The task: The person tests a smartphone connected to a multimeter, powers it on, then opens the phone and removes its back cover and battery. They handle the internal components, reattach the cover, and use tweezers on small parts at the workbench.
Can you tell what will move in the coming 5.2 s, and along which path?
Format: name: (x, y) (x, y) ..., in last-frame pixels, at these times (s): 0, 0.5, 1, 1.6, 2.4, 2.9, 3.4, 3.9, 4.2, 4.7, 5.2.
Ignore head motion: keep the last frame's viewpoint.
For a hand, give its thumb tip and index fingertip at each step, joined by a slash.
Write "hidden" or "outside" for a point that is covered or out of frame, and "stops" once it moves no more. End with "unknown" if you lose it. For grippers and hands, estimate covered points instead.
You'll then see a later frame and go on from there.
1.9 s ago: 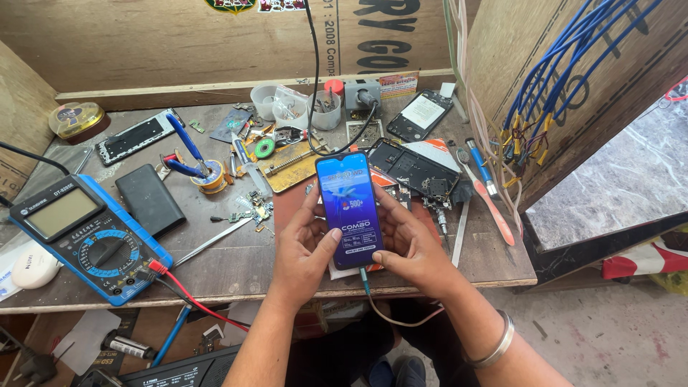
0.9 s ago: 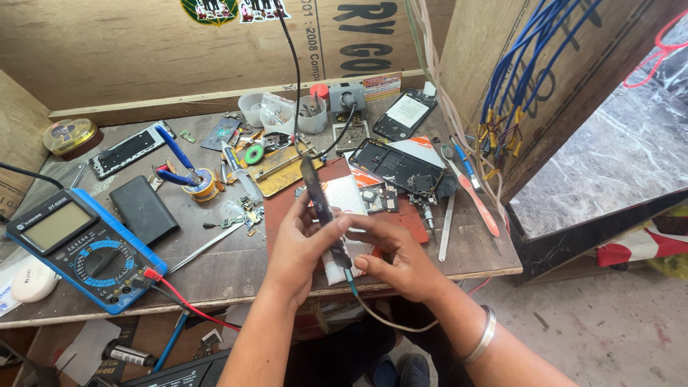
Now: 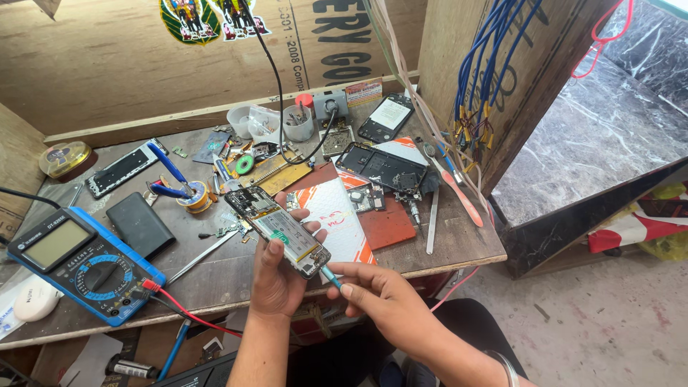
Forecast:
smartphone with printed screen film and open back: (277, 230) (276, 231) (272, 232) (274, 232) (277, 229) (275, 230) (276, 229) (261, 226) (261, 224) (261, 218) (264, 215)
charging cable with blue plug: (334, 281) (336, 282) (332, 282) (334, 280) (339, 278) (336, 279) (338, 278) (359, 348) (429, 317) hidden hidden
left hand: (274, 242)/(282, 197) (275, 245)/(281, 197) (270, 243)/(278, 198) (272, 242)/(278, 195) (276, 238)/(279, 193) (277, 238)/(276, 193) (277, 239)/(279, 193) (243, 233)/(268, 197) (235, 227)/(270, 200) (261, 220)/(264, 202) (272, 218)/(271, 197)
right hand: (343, 290)/(327, 268) (344, 295)/(329, 269) (342, 296)/(324, 271) (346, 294)/(325, 269) (350, 291)/(329, 268) (347, 292)/(327, 267) (351, 292)/(330, 267) (378, 353)/(353, 334) (398, 380)/(380, 366) (337, 281)/(342, 259) (299, 264)/(287, 220)

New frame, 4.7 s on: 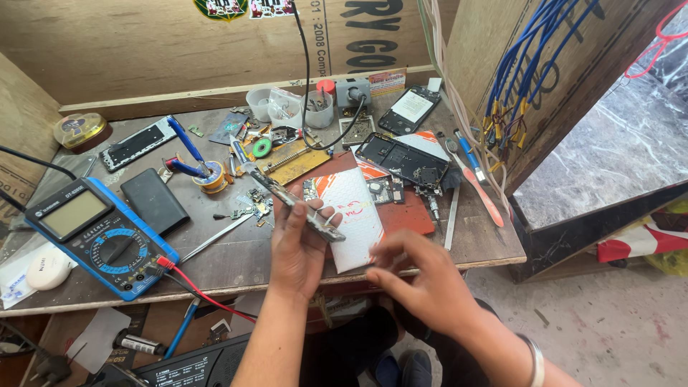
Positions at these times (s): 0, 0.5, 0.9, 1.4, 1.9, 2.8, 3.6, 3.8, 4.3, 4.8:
smartphone with printed screen film and open back: (296, 205) (302, 203) (331, 199) (337, 205) (336, 204) (334, 205) (334, 206) (335, 213) (327, 230) (323, 228)
left hand: (298, 207)/(298, 189) (310, 207)/(306, 185) (315, 206)/(310, 176) (321, 213)/(314, 179) (324, 216)/(312, 178) (336, 229)/(308, 176) (318, 221)/(306, 179) (333, 231)/(303, 182) (319, 230)/(283, 184) (307, 222)/(302, 188)
right hand: (371, 276)/(377, 254) (334, 255)/(328, 210) (349, 244)/(352, 201) (364, 231)/(352, 203) (362, 230)/(350, 205) (359, 237)/(348, 201) (362, 236)/(346, 204) (363, 229)/(348, 209) (354, 243)/(339, 221) (344, 232)/(319, 219)

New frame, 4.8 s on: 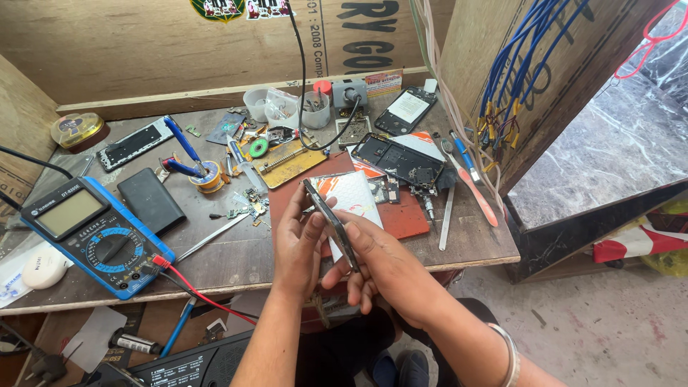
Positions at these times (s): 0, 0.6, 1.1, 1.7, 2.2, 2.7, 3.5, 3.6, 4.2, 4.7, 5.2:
left hand: (316, 218)/(309, 185) (310, 213)/(310, 185) (308, 212)/(310, 183) (307, 211)/(308, 182) (308, 211)/(308, 184) (309, 212)/(308, 183) (311, 213)/(310, 185) (311, 212)/(309, 185) (309, 212)/(311, 183) (307, 214)/(299, 178) (310, 227)/(291, 173)
right hand: (354, 227)/(327, 215) (348, 216)/(320, 215) (347, 215)/(318, 216) (345, 213)/(317, 211) (344, 215)/(320, 210) (345, 216)/(321, 212) (348, 216)/(321, 215) (347, 215)/(320, 215) (341, 217)/(319, 212) (342, 222)/(319, 214) (351, 241)/(348, 210)

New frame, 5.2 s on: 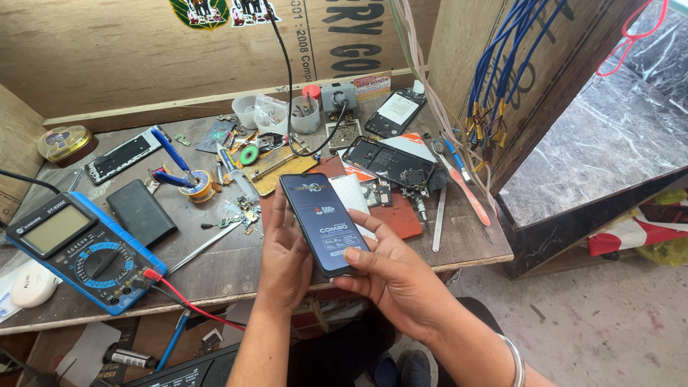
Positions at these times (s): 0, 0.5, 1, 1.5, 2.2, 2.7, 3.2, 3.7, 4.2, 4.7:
left hand: (308, 236)/(286, 180) (313, 222)/(297, 185) (310, 222)/(297, 193) (311, 220)/(304, 193) (306, 219)/(304, 197) (308, 219)/(304, 197) (309, 218)/(304, 196) (309, 218)/(299, 193) (310, 218)/(301, 192) (309, 217)/(305, 195)
right hand: (350, 248)/(346, 216) (350, 260)/(363, 208) (332, 251)/(349, 226) (328, 244)/(342, 218) (318, 237)/(334, 212) (319, 236)/(335, 212) (321, 237)/(338, 214) (336, 232)/(340, 212) (334, 236)/(340, 214) (327, 231)/(333, 209)

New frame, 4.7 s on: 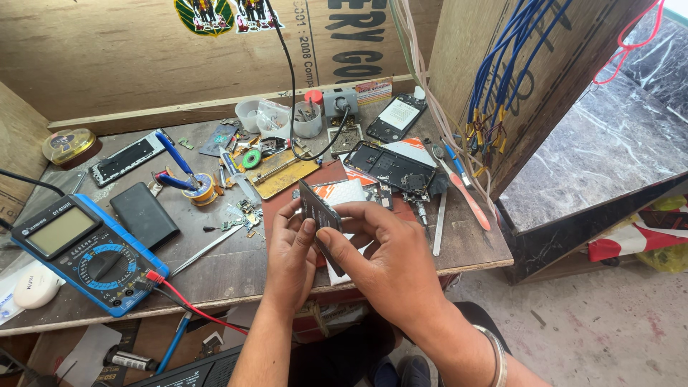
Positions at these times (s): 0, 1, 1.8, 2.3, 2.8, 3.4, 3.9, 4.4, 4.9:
smartphone with printed screen film and open back: (320, 220) (317, 220) (338, 233) (344, 239) (337, 240) stops
left hand: (308, 222)/(304, 199) (306, 221)/(304, 199) (324, 228)/(303, 199) (322, 235)/(304, 194) stops
right hand: (326, 236)/(332, 214) (324, 238)/(330, 215) (363, 242)/(365, 222) (371, 255)/(366, 235) (372, 260)/(358, 243) stops

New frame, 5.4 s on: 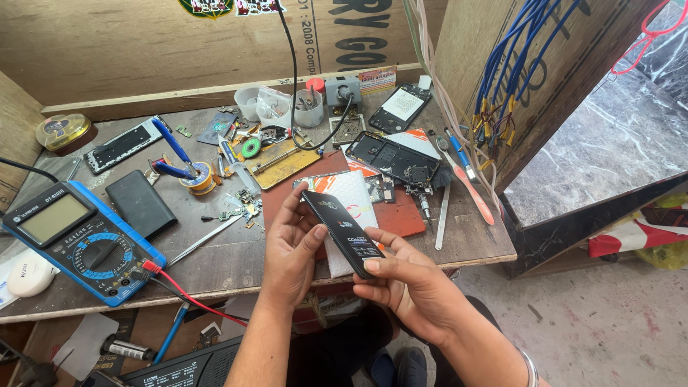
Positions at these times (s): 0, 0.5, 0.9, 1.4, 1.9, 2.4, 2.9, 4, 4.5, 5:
smartphone with printed screen film and open back: (343, 233) (344, 236) (345, 236) (348, 236) (347, 235) (336, 237) (337, 230) (342, 234) (346, 218) (349, 231)
left hand: (326, 228)/(308, 185) (324, 230)/(307, 184) (323, 232)/(306, 184) (320, 234)/(305, 185) (317, 229)/(305, 185) (308, 219)/(296, 185) (303, 210)/(305, 188) (305, 211)/(301, 184) (322, 223)/(302, 185) (315, 227)/(300, 183)
right hand: (371, 260)/(364, 233) (370, 261)/(365, 230) (367, 263)/(365, 230) (361, 271)/(368, 228) (355, 276)/(368, 225) (375, 257)/(361, 228) (383, 242)/(364, 220) (377, 251)/(366, 230) (358, 266)/(375, 208) (374, 251)/(364, 230)

